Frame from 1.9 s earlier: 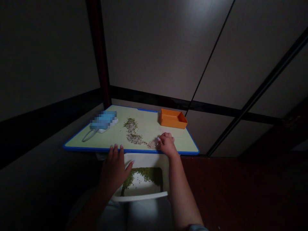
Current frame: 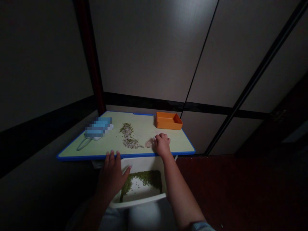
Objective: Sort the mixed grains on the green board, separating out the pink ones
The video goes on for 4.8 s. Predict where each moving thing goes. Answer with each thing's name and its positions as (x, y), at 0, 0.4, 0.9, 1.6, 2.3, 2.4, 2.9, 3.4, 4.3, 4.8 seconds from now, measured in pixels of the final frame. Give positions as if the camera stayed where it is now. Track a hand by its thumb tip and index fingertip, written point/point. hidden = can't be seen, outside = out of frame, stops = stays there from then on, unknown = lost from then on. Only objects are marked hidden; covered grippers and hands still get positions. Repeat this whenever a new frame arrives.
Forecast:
small translucent pinkish sorting tool: (150, 142) (152, 144) (155, 143) (158, 142) (154, 144) (153, 144) (157, 142) (156, 142) (152, 144) (151, 144)
right hand: (155, 139)/(155, 140) (157, 140)/(156, 143) (161, 140)/(160, 141) (163, 140)/(162, 141) (159, 140)/(159, 142) (158, 141)/(157, 142) (163, 140)/(162, 140) (161, 138)/(161, 140) (157, 141)/(157, 142) (155, 141)/(155, 142)

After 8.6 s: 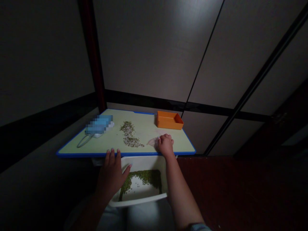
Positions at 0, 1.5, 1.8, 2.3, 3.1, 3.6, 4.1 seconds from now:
small translucent pinkish sorting tool: (153, 142) (151, 144) (153, 142) (150, 144) (148, 146) (152, 145) (151, 143)
right hand: (159, 139)/(158, 141) (156, 141)/(156, 143) (158, 139)/(157, 142) (155, 140)/(155, 142) (153, 143)/(153, 145) (157, 141)/(156, 143) (155, 140)/(156, 142)

